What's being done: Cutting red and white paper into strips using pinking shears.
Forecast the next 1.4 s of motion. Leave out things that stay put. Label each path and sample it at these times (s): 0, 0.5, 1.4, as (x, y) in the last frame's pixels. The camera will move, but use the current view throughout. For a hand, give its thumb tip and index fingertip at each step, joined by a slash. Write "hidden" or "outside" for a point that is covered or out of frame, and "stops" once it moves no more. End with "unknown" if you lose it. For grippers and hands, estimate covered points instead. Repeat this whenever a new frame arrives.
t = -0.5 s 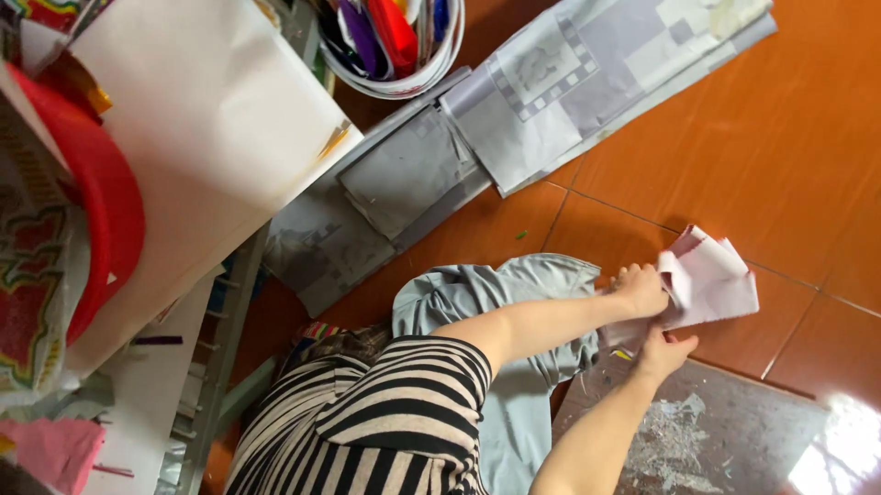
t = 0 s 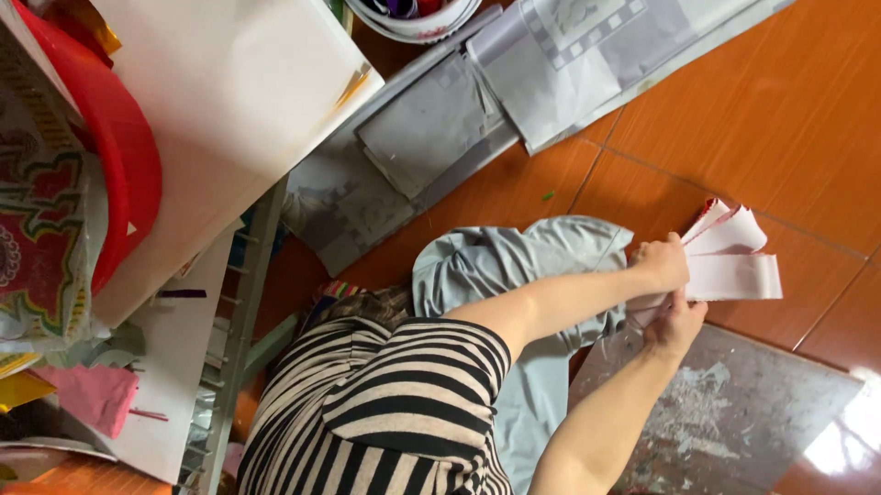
bunch of red and white paper pieces: (709, 269) (709, 337) outside
left hand: (681, 269)/(671, 245) (725, 328)/(721, 298) outside
right hand: (678, 281)/(692, 272) (714, 357)/(731, 337) outside

